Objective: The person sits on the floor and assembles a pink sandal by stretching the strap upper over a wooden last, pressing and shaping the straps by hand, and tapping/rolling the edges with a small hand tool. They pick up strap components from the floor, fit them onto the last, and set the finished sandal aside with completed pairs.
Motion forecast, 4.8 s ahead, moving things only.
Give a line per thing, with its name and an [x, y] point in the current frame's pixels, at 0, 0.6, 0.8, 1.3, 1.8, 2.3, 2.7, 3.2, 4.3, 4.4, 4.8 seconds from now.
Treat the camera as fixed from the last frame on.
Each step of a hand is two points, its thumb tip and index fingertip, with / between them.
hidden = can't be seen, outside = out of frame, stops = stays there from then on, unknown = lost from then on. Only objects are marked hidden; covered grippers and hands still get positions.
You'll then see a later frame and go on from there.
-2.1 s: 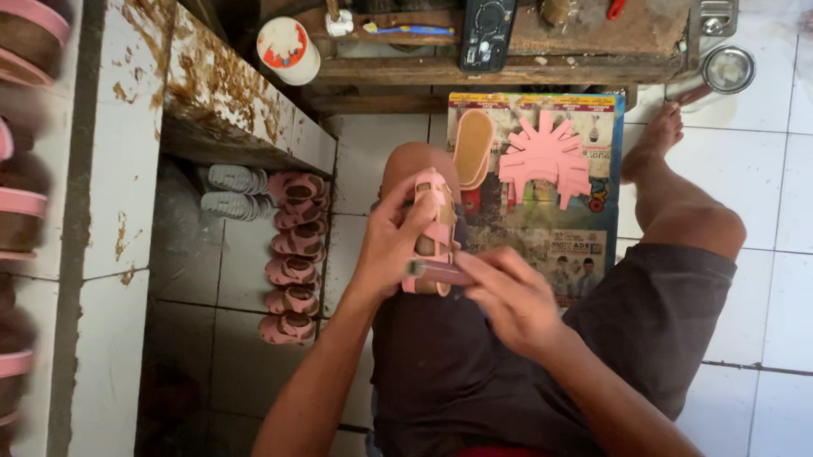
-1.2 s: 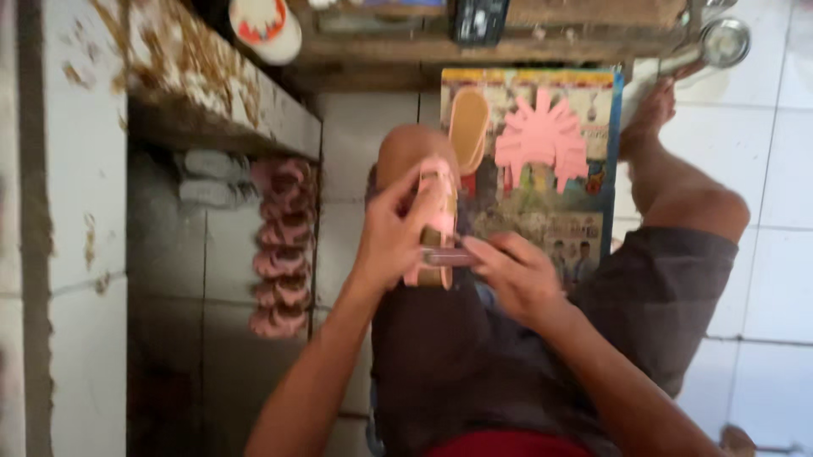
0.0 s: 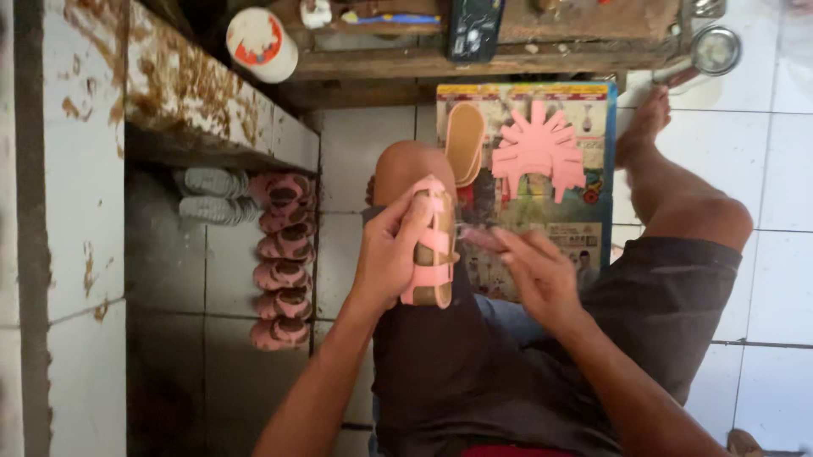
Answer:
pink sandal on a last: [432, 241] [447, 241] [451, 245] [464, 267] [496, 296] [500, 288] [529, 258] [556, 268] [559, 294] [567, 288] [560, 295]
tubular hand tool with reddish grip: [486, 240] [456, 238] [495, 253] [538, 249] [552, 283] [566, 266] [565, 263] [552, 287] [596, 278] [553, 298] [573, 277]
left hand: [428, 207]/[439, 185] [445, 205]/[453, 185] [443, 211]/[455, 188] [475, 257]/[465, 208] [529, 325]/[529, 257] [529, 316]/[531, 253] [552, 305]/[564, 222] [570, 314]/[579, 235] [570, 313]/[598, 247] [572, 312]/[600, 246] [565, 310]/[601, 252]
right hand: [496, 249]/[492, 221] [485, 261]/[481, 235] [506, 264]/[501, 236] [545, 275]/[537, 245] [571, 298]/[564, 269] [577, 287]/[581, 255] [588, 274]/[587, 242] [596, 294]/[600, 265] [606, 294]/[610, 260] [599, 301]/[601, 267] [602, 296]/[599, 261]

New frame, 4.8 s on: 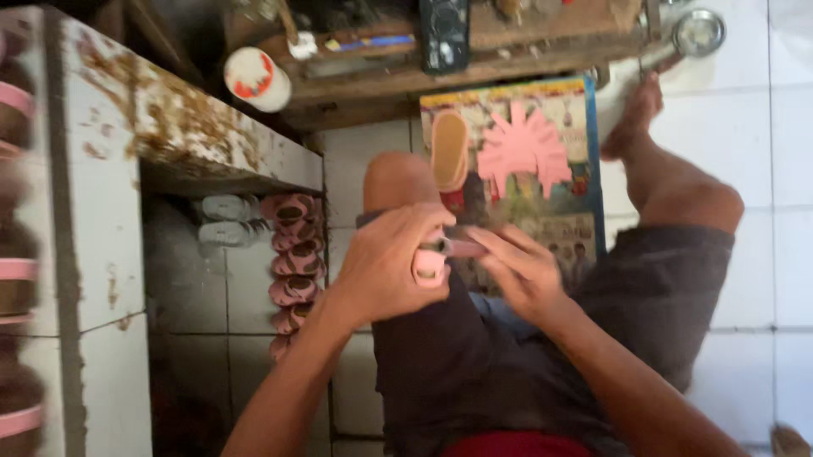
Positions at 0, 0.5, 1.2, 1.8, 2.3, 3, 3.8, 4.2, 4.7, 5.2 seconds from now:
pink sandal on a last: [429, 258] [432, 264] [542, 340] [430, 266] [425, 283] [429, 285] [369, 245] [361, 238] [368, 235] [374, 236]
tubular hand tool with reddish grip: [464, 248] [471, 262] [532, 229] [515, 262] [481, 307] [480, 310] [446, 258] [417, 257] [396, 278] [401, 248]
left hand: [443, 271]/[448, 221] [450, 269]/[454, 219] [549, 329]/[489, 257] [404, 242]/[427, 222] [408, 252]/[413, 244] [415, 249]/[418, 259] [361, 226]/[340, 195] [353, 215]/[338, 191] [361, 208]/[345, 183] [372, 211]/[359, 180]
right hand: [489, 261]/[480, 233] [488, 277]/[483, 252] [516, 285]/[507, 249] [523, 286]/[522, 259] [490, 310]/[486, 287] [496, 311]/[489, 293] [461, 276]/[455, 246] [431, 267]/[421, 242] [421, 278]/[412, 256] [425, 256]/[412, 232]

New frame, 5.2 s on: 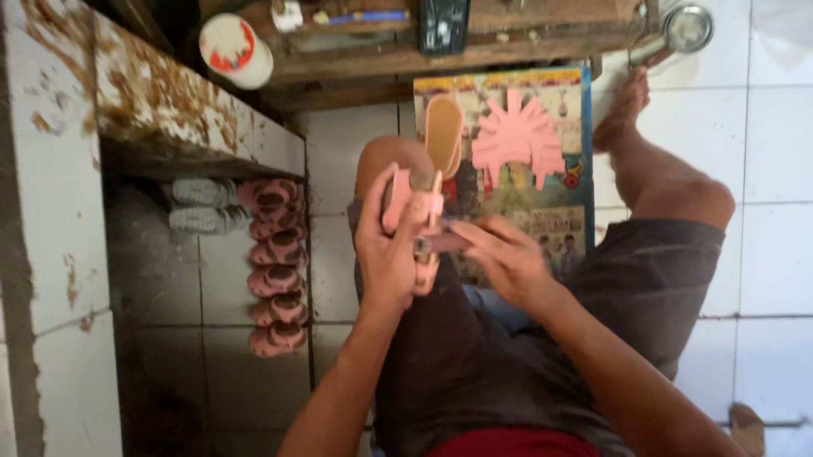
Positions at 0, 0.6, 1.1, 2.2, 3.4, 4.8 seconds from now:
pink sandal on a last: [418, 228] [420, 227] [419, 229] [452, 269] [391, 235] [198, 173]
tubular hand tool with reddish grip: [446, 242] [427, 248] [455, 210] [500, 217] [496, 207] [458, 190]
left hand: [419, 200]/[400, 165] [420, 201]/[403, 167] [417, 202]/[403, 168] [466, 250]/[447, 188] [336, 220]/[381, 179] [170, 151]/[181, 168]
right hand: [471, 251]/[461, 225] [471, 258]/[464, 232] [476, 221]/[469, 192] [509, 255]/[482, 230] [501, 224]/[505, 205] [478, 191]/[486, 182]

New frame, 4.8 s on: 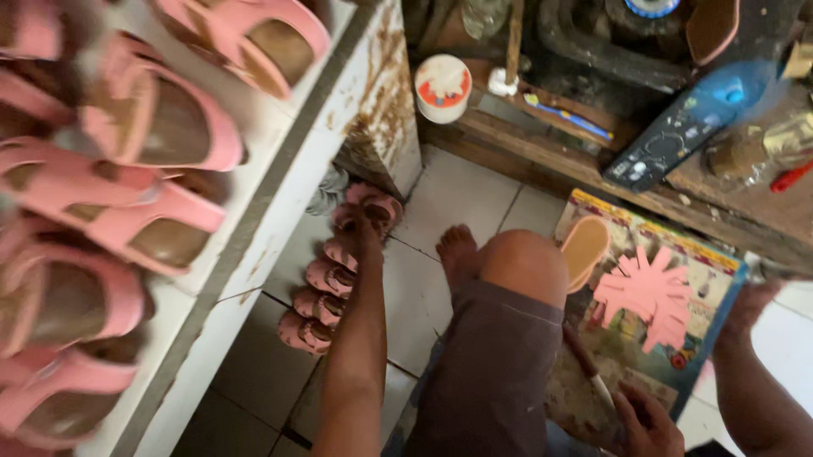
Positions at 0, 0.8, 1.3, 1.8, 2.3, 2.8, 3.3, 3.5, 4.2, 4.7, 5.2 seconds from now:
tubular hand tool with reddish grip: [587, 364] [589, 356] [590, 349] [578, 368] [573, 379] [614, 388] stops
wooden shoe last: hidden hidden outside outside [566, 400] [574, 393] [567, 380] stops
wooden shoe last: hidden hidden outside outside [545, 381] [550, 355] [539, 339] stops
pink and tan insole: [583, 251] [583, 251] [583, 251] [583, 251] [583, 251] [583, 251] [584, 278] [590, 273] outside outside [739, 2]
pink and tan insole: [714, 28] [714, 28] [714, 28] [714, 28] [714, 28] [714, 28] [714, 28] [714, 28] [743, 5] outside [566, 204]
left hand: [353, 190]/[351, 206] outside outside outside outside outside/[616, 445] [694, 313]/[700, 272] [697, 300]/[691, 258] outside outside [621, 188]/[625, 167]
right hand: [613, 384]/[620, 374] [603, 312]/[608, 292] [673, 400]/[669, 370] outside outside outside [728, 448]/[748, 434] [719, 414]/[736, 394] outside outside outside

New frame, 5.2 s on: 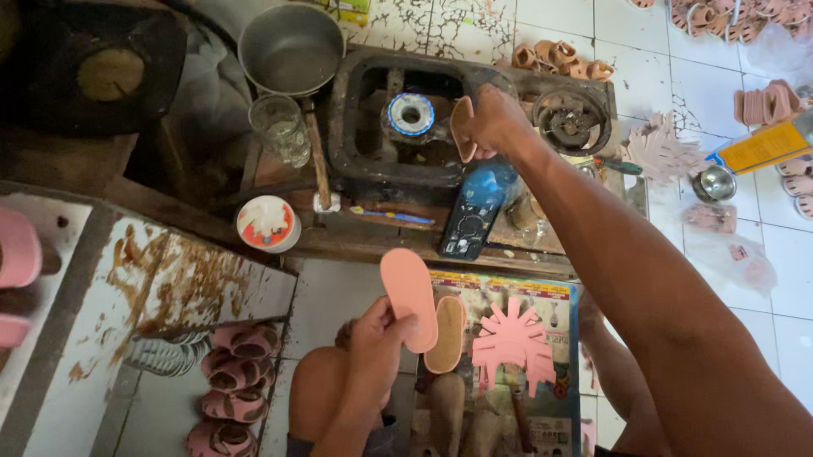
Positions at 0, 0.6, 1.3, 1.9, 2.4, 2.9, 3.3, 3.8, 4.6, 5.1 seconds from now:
wooden shoe last: [484, 434] [484, 434] outside outside outside outside [506, 389] [513, 388] outside outside
pink and tan insole: [464, 128] [461, 147] stops
pink and tan insole: [409, 300] [389, 302] outside outside outside outside [548, 452] [569, 437] outside outside
pink strap upper: [513, 341] [513, 341] [513, 341] [513, 341] [513, 341] [489, 352] [495, 332] [622, 370] outside outside
left hand: [412, 314]/[413, 292] [396, 345]/[384, 317] outside outside outside outside outside/[588, 405] outside/[593, 436] outside outside
right hand: [456, 132]/[470, 132] [488, 410]/[495, 384] outside outside outside [577, 434]/[578, 401] [605, 406]/[593, 397] outside outside outside

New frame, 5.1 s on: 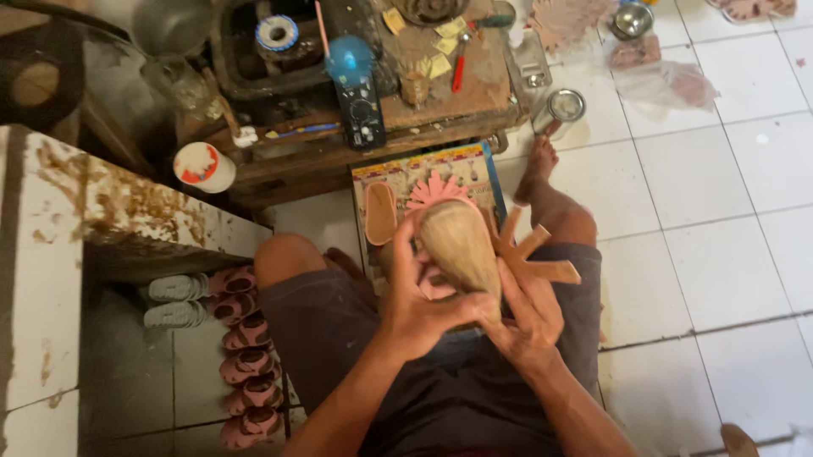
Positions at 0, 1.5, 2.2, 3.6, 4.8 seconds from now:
wooden shoe last: [460, 253] [465, 352] [482, 409] [493, 431] [483, 430]
pink and tan insole: [434, 241] hidden [470, 355] [470, 373] [461, 374]
pink strap upper: [523, 256] [458, 337] [475, 399] [486, 395] [474, 394]
left hand: [481, 299]/[427, 211] [472, 384]/[465, 302] [492, 438]/[477, 356] [481, 400]/[479, 378] [467, 400]/[467, 374]
right hand: [474, 297]/[501, 258] [470, 333]/[461, 301] [481, 399]/[472, 370] [492, 413]/[472, 388] [484, 410]/[468, 388]

